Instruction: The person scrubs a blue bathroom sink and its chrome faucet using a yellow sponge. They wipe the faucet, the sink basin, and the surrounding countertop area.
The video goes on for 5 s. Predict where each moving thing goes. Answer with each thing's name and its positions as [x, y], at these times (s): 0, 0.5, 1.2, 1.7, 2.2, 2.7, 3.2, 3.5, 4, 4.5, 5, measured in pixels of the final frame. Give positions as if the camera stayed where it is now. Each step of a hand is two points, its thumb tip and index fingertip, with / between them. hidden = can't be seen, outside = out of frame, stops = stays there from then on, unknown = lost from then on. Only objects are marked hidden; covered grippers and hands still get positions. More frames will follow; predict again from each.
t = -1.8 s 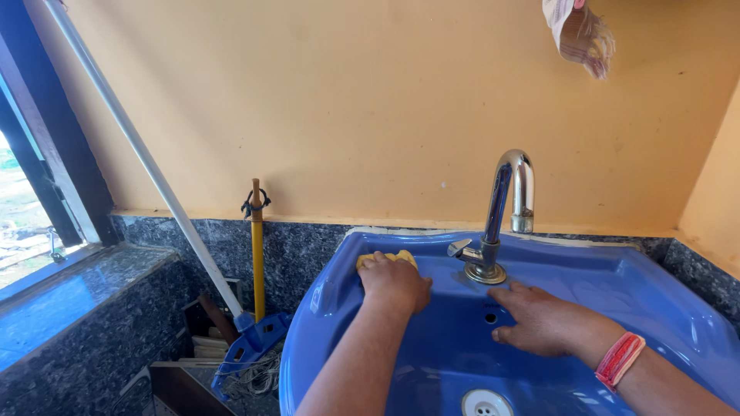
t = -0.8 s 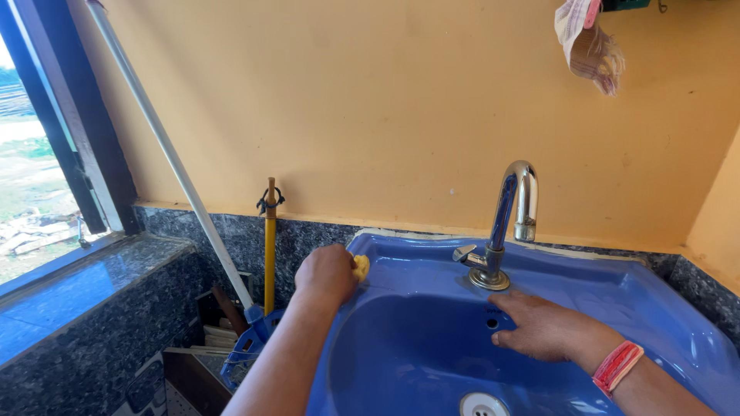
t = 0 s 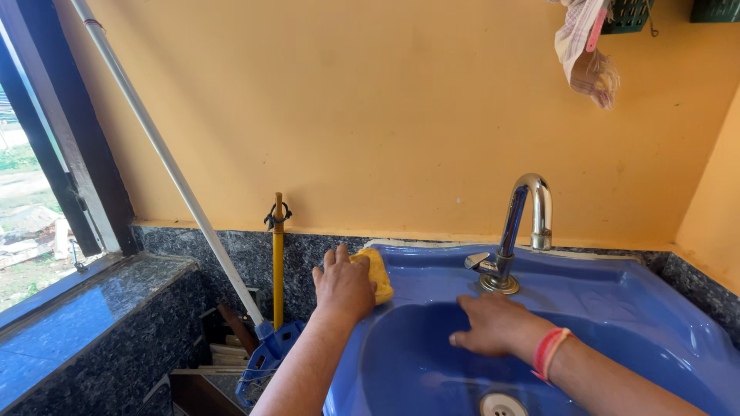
yellow sponge: [372, 274] [366, 267] [378, 244] [379, 244] [377, 244] [373, 259] [366, 267] [378, 241] [377, 246] [373, 255] [377, 261]
left hand: [372, 284]/[366, 262] [366, 287]/[367, 266] [405, 273]/[380, 253] [411, 274]/[386, 243] [410, 278]/[386, 243] [403, 299]/[380, 263] [394, 312]/[372, 269] [408, 270]/[388, 238] [406, 282]/[385, 246] [403, 294]/[380, 255] [405, 302]/[384, 261]
right hand: [457, 342]/[469, 309] [437, 345]/[441, 300] [442, 355]/[443, 313] [441, 356]/[446, 321] [441, 357]/[447, 326] [443, 356]/[448, 322] [440, 356]/[444, 321] [443, 357]/[444, 318] [441, 357]/[446, 324] [440, 354]/[443, 318] [434, 347]/[425, 292]

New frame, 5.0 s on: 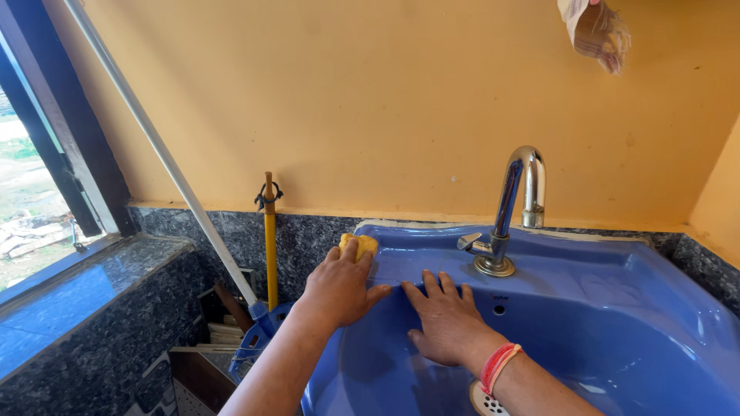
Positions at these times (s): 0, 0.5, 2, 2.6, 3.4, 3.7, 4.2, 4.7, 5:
yellow sponge: [360, 247] [352, 260] [318, 245] [342, 245] [341, 244] [338, 258] [346, 247] [344, 240] [344, 241]
left hand: [388, 291]/[367, 248] [377, 314]/[360, 266] [318, 258]/[315, 239] [342, 252]/[338, 235] [338, 250]/[342, 235] [332, 273]/[334, 253] [339, 262]/[344, 244] [337, 251]/[343, 235] [340, 251]/[345, 235]
right hand: [414, 338]/[408, 281] [420, 339]/[407, 285] [359, 283]/[365, 257] [369, 274]/[371, 264] [367, 260]/[367, 238] stops

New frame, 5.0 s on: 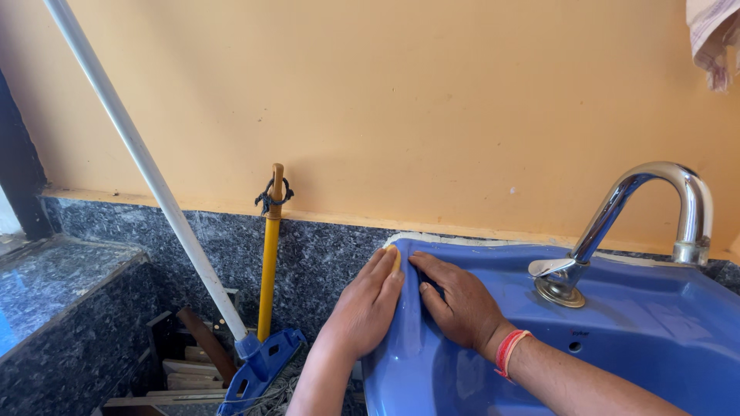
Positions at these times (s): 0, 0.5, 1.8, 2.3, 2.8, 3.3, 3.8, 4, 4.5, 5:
yellow sponge: [394, 259] [392, 258] [391, 271] [380, 282] [377, 297] [369, 309] [370, 321] [378, 378] [386, 376] [394, 344]
left hand: [396, 273]/[390, 250] [395, 272]/[388, 250] [386, 287]/[381, 261] [377, 300]/[372, 267] [376, 319]/[369, 284] [367, 334]/[359, 295] [370, 349]/[361, 306] [389, 409]/[375, 348] [413, 411]/[387, 350] [426, 395]/[398, 341]

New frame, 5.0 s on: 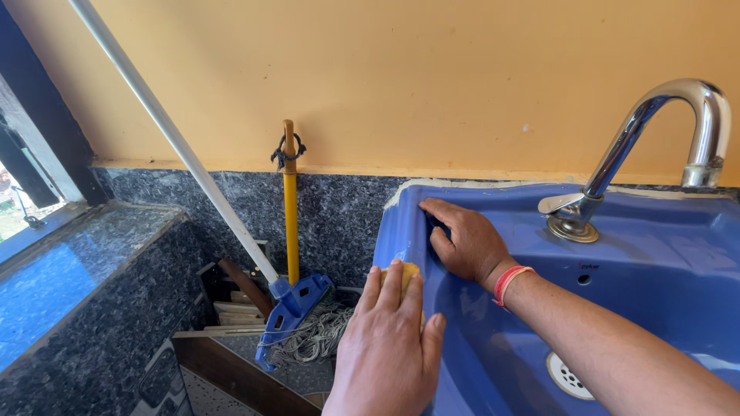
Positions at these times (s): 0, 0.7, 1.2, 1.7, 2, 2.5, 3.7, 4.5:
yellow sponge: [404, 283] [425, 298] [425, 301] [418, 309] [410, 297] [422, 273] [402, 302] hidden
left hand: [435, 326]/[408, 281] [461, 347]/[437, 288] [448, 330]/[395, 257] [430, 361]/[382, 272] [415, 350]/[374, 271] [429, 325]/[376, 270] [422, 332]/[371, 271] [434, 338]/[373, 272]
right hand: [436, 232]/[424, 205] [434, 231]/[423, 203] [441, 244]/[435, 209] [399, 328]/[406, 302] [408, 292]/[409, 273] [416, 283]/[426, 240] [409, 324]/[401, 277] [406, 357]/[373, 306]

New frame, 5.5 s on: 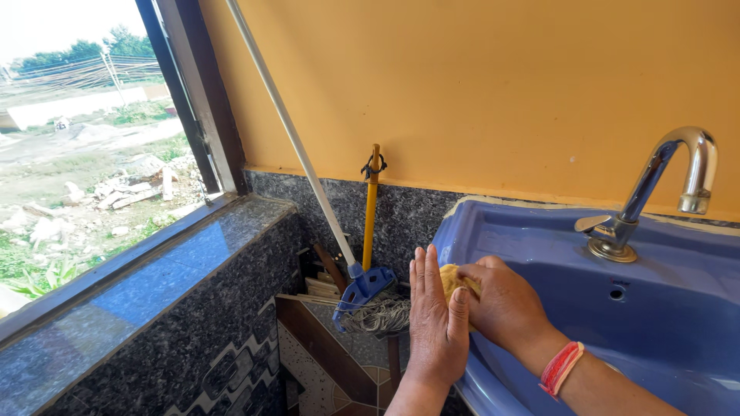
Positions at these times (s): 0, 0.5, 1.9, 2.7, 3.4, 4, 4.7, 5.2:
yellow sponge: [458, 283] [460, 287] [464, 278] [462, 280] [459, 272] [452, 283] [440, 285] [443, 276]
right hand: [460, 293]/[458, 280] [458, 307]/[454, 267] [458, 298]/[463, 275] [459, 301]/[460, 277] [456, 290]/[457, 272] [453, 308]/[451, 290] [444, 308]/[438, 284] [447, 300]/[438, 277]

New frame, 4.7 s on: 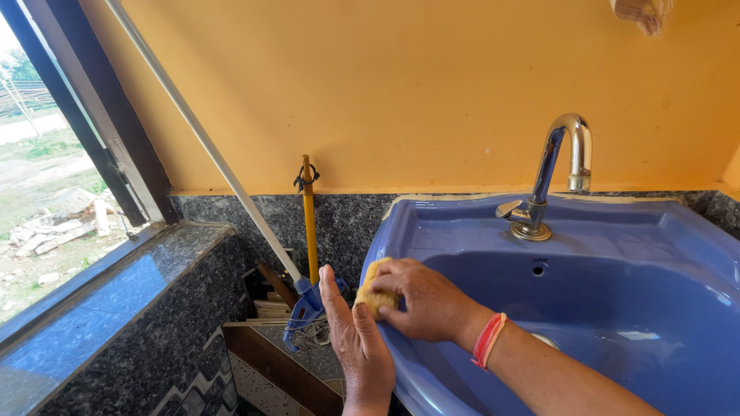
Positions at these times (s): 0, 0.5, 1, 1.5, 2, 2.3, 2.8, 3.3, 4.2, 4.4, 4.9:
yellow sponge: [377, 290] [380, 280] [389, 282] [385, 302] [417, 370] [426, 369] outside outside outside outside outside
left hand: [354, 300]/[326, 270] [349, 297]/[325, 273] [347, 297]/[327, 271] [350, 292]/[340, 266] [383, 283]/[369, 251] [403, 274]/[390, 250] [479, 324]/[454, 284] [479, 337]/[459, 312] [472, 335]/[463, 321] stops
right hand: [382, 312]/[375, 289] [386, 304]/[376, 281] [394, 298]/[388, 283] [387, 313]/[387, 293] [419, 375]/[423, 370] [415, 366]/[418, 359] outside outside outside outside outside

